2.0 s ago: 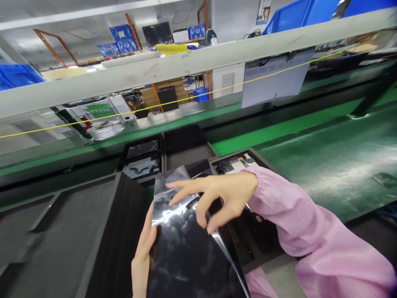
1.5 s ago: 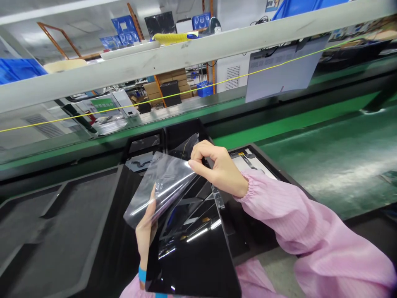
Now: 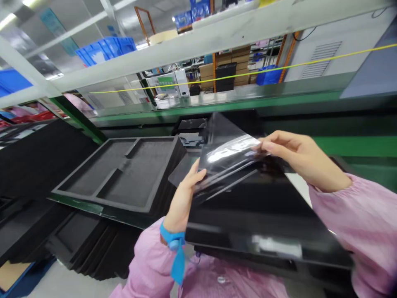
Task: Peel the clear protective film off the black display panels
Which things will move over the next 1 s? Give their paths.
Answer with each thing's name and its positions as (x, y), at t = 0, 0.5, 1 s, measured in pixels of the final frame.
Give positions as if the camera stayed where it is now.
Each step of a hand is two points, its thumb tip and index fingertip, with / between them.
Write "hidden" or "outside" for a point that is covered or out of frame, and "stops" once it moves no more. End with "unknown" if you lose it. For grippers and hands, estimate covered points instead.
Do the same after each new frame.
black display panel with clear film: (251, 195) (127, 145) (141, 170)
left hand: (208, 165)/(207, 151) (107, 138)/(101, 128) (135, 149)/(135, 147)
right hand: (264, 139)/(267, 149) (256, 150)/(247, 156) (256, 144)/(242, 148)

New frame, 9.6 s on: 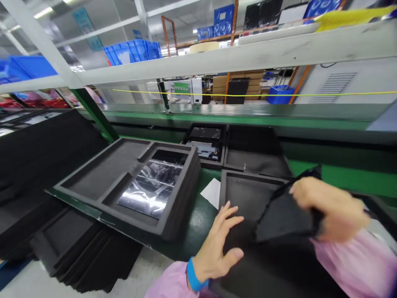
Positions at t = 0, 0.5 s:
black display panel with clear film: (288, 211) (273, 222)
left hand: (247, 253)/(244, 217) (239, 241)/(223, 203)
right hand: (318, 212)/(308, 218) (363, 154)/(318, 146)

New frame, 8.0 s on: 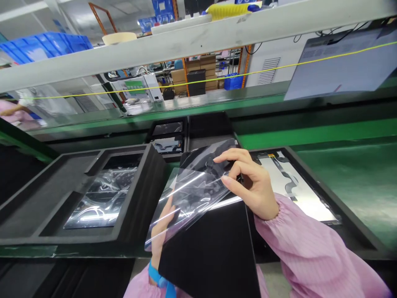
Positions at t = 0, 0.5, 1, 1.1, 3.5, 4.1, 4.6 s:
black display panel with clear film: (208, 223) (209, 225) (217, 224) (218, 228) outside stops
black display panel with silver back: (292, 186) (292, 186) (292, 186) (292, 186) (292, 186) (292, 186) (312, 188)
left hand: (176, 210)/(174, 193) (144, 200)/(170, 187) (152, 194)/(173, 183) (152, 194)/(174, 184) (109, 187)/(113, 171) (210, 215)/(214, 200) (213, 219)/(216, 204)
right hand: (222, 175)/(235, 188) (224, 170)/(234, 182) (229, 163)/(239, 174) (231, 160)/(240, 171) (255, 152)/(252, 153) (245, 161)/(248, 154) (245, 159)/(249, 152)

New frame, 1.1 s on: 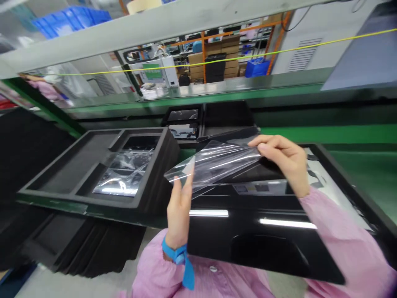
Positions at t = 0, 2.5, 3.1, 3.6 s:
black display panel with clear film: (248, 207) (50, 156) stops
black display panel with silver back: (329, 189) (329, 189) (329, 189) (353, 186)
left hand: (173, 172)/(192, 166) (131, 163)/(134, 149) (224, 200)/(228, 188) (227, 204)/(230, 192)
right hand: (259, 146)/(266, 159) (277, 146)/(273, 146) (265, 154)/(269, 147) (264, 151)/(270, 145)

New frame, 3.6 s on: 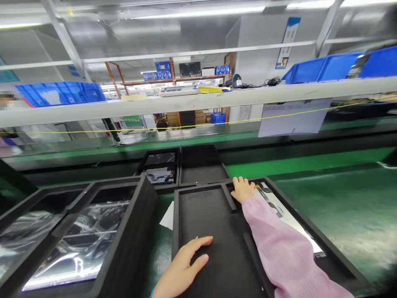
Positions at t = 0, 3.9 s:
black display panel with silver back: (282, 215) (188, 249)
left hand: (207, 257)/(209, 240) (191, 242)/(179, 216)
right hand: (232, 189)/(235, 183) (225, 225)/(221, 228)

